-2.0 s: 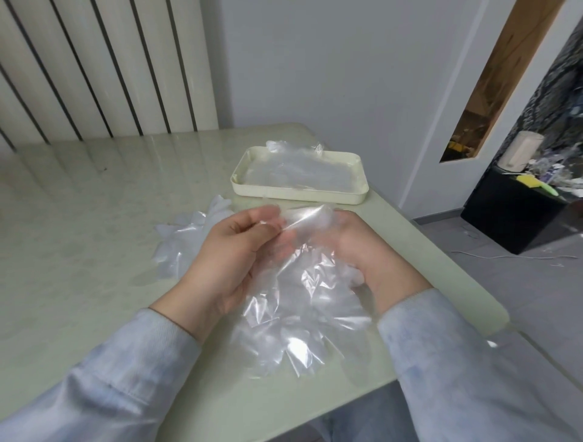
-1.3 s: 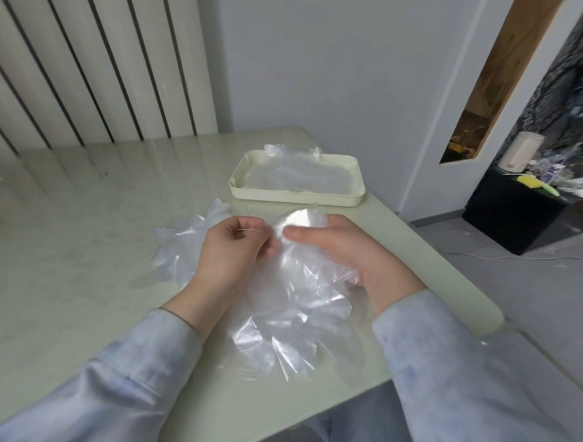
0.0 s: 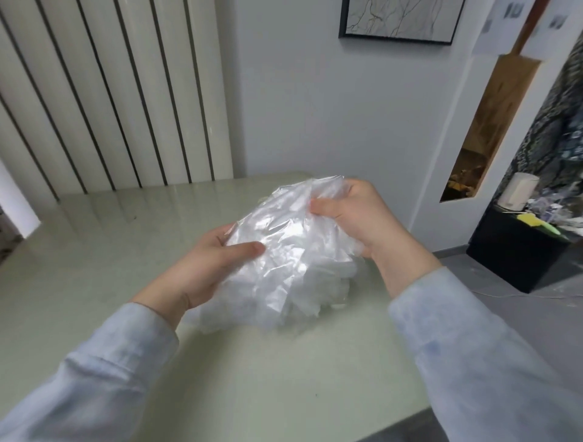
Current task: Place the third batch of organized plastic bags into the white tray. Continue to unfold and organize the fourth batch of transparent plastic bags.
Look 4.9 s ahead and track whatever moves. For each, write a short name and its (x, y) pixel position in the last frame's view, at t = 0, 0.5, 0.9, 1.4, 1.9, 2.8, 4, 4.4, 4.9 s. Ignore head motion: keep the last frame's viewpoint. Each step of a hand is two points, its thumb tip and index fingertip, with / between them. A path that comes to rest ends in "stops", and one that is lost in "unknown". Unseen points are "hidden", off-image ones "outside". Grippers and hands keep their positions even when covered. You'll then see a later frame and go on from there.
bunch of clear plastic gloves: (287, 251) (266, 170) (281, 198) (288, 160) (303, 200) (308, 205) (291, 221) stops
bunch of clear plastic gloves: (253, 304) (253, 304) (253, 304) (253, 304) (253, 304) (253, 304) (253, 304) (254, 294) (246, 287)
left hand: (265, 249)/(266, 240) (231, 194)/(258, 215) (266, 192)/(290, 208) (279, 171)/(286, 174) (289, 200)/(282, 201) (292, 224)/(292, 223) (269, 235)/(272, 228) (253, 299)/(251, 277) (231, 265)/(236, 275)
right hand: (309, 209)/(317, 203) (282, 151)/(283, 149) (296, 187)/(298, 187) (305, 160)/(306, 160) (328, 207)/(339, 188) (334, 227)/(329, 224) (313, 221)/(311, 207) (268, 279)/(266, 261) (262, 253)/(250, 246)

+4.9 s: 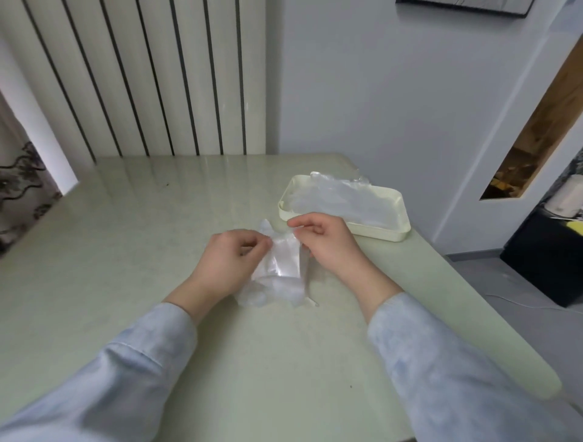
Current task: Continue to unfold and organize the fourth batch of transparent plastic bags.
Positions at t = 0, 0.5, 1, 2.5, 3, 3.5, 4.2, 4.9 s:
bunch of clear plastic gloves: (278, 266) (277, 253) (285, 255) (321, 234) (326, 229) (281, 250) (273, 270) (272, 267)
left hand: (266, 241)/(271, 252) (255, 221)/(266, 230) (267, 230)/(273, 226) (268, 228)/(260, 221) (278, 274)/(289, 246) (275, 236)/(277, 223) (272, 231)/(279, 233) (260, 217)/(264, 215)
right hand: (299, 232)/(288, 223) (285, 233)/(275, 211) (295, 204)/(300, 212) (337, 202)/(334, 201) (345, 198)/(342, 196) (288, 231)/(285, 232) (290, 204)/(279, 220) (275, 219)/(273, 230)

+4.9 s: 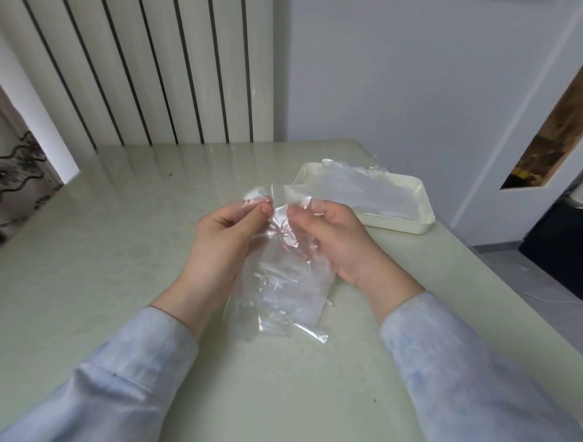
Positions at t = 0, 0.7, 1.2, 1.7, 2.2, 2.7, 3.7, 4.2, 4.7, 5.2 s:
bunch of clear plastic gloves: (282, 262) (283, 257) (284, 258) (315, 233) (329, 210) (331, 217) (312, 306) (317, 303) (330, 295) (319, 289)
left hand: (269, 206)/(274, 205) (261, 204)/(248, 185) (266, 208)/(255, 189) (264, 258)/(293, 238) (287, 267)/(272, 277) (270, 233)/(277, 254) (312, 250)/(294, 217) (291, 234)/(294, 214) (301, 256)/(313, 213) (304, 217)/(316, 226)
right hand: (286, 209)/(284, 221) (296, 201)/(289, 218) (298, 201)/(290, 210) (335, 179)/(325, 179) (343, 173)/(335, 171) (342, 168)/(334, 163) (324, 234)/(321, 240) (305, 242)/(306, 248) (325, 237)/(326, 236) (333, 207)/(315, 228)

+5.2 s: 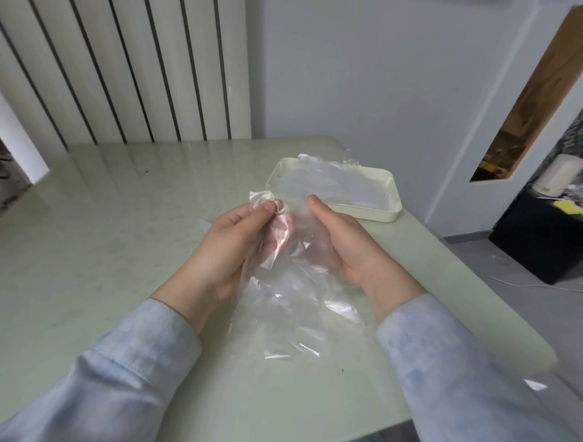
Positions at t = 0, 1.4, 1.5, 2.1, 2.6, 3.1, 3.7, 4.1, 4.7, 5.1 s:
bunch of clear plastic gloves: (291, 273) (315, 262) (315, 261) (310, 272) (302, 269) (302, 268) (299, 259) (295, 258) (291, 259) (289, 260)
left hand: (275, 205)/(286, 213) (245, 227)/(244, 245) (240, 212)/(244, 229) (248, 198)/(297, 226) (284, 226)/(296, 237) (276, 225)/(294, 235) (283, 225)/(304, 234) (272, 215)/(276, 207) (272, 213)/(274, 209) (268, 219)/(264, 197)
right hand: (303, 196)/(288, 218) (329, 218)/(328, 218) (329, 220)/(326, 218) (314, 237)/(312, 235) (310, 228)/(307, 225) (296, 224)/(298, 226) (316, 218)/(305, 212) (317, 216)/(303, 213) (307, 218)/(298, 213) (304, 226)/(300, 209)

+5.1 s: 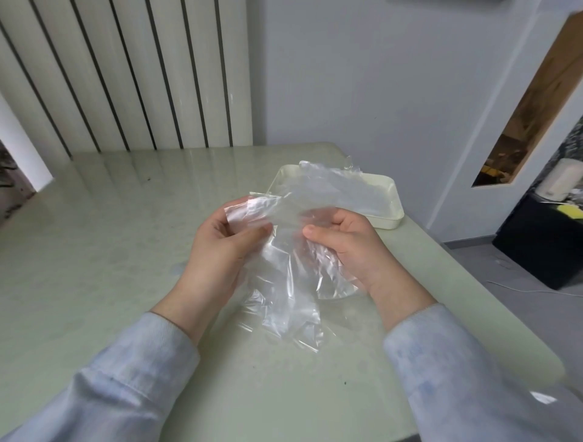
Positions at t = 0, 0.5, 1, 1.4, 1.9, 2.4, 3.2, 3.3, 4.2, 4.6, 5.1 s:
bunch of clear plastic gloves: (290, 269) (290, 270) (291, 272) (291, 281) (292, 281) (291, 281) (287, 286) (288, 288) (291, 279) (291, 276) (290, 267)
left hand: (269, 228)/(265, 205) (269, 213)/(257, 195) (279, 237)/(262, 196) (278, 241)/(266, 201) (276, 241)/(266, 199) (278, 245)/(269, 202) (267, 237)/(265, 226) (270, 236)/(261, 213) (257, 219)/(258, 194) (267, 219)/(255, 193) (270, 221)/(258, 184)
right hand: (305, 235)/(301, 218) (303, 236)/(301, 216) (312, 218)/(312, 188) (312, 221)/(311, 245) (295, 232)/(298, 225) (299, 227)/(294, 225) (293, 247)/(300, 216) (299, 246)/(307, 208) (308, 214)/(311, 193) (304, 225)/(312, 191) (290, 230)/(286, 244)

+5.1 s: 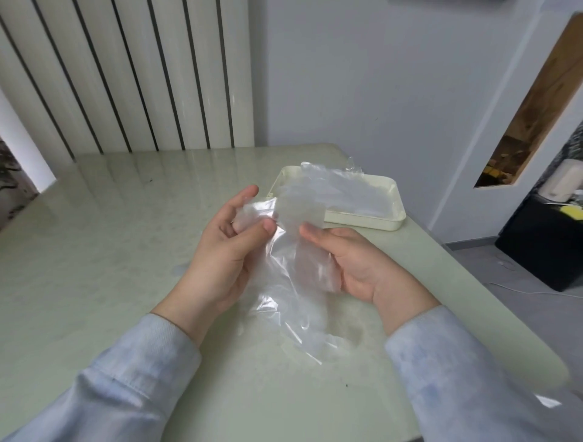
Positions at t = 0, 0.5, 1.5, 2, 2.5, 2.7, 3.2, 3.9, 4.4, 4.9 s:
bunch of clear plastic gloves: (291, 269) (301, 280) (313, 275) (305, 282) (301, 284) (300, 284) (302, 283) (309, 271) (311, 271) (305, 283)
left hand: (272, 223)/(259, 185) (262, 234)/(257, 203) (234, 193)/(239, 192) (271, 219)/(288, 231) (280, 228)/(316, 241) (278, 227)/(287, 240) (275, 231)/(286, 243) (258, 263)/(263, 260) (236, 214)/(243, 235) (260, 209)/(304, 228)
right hand: (291, 232)/(287, 246) (308, 224)/(301, 227) (320, 224)/(315, 222) (311, 231)/(308, 230) (303, 238)/(297, 235) (309, 226)/(302, 233) (317, 193)/(297, 216) (330, 210)/(319, 209) (328, 215)/(321, 216) (317, 228)/(307, 227)

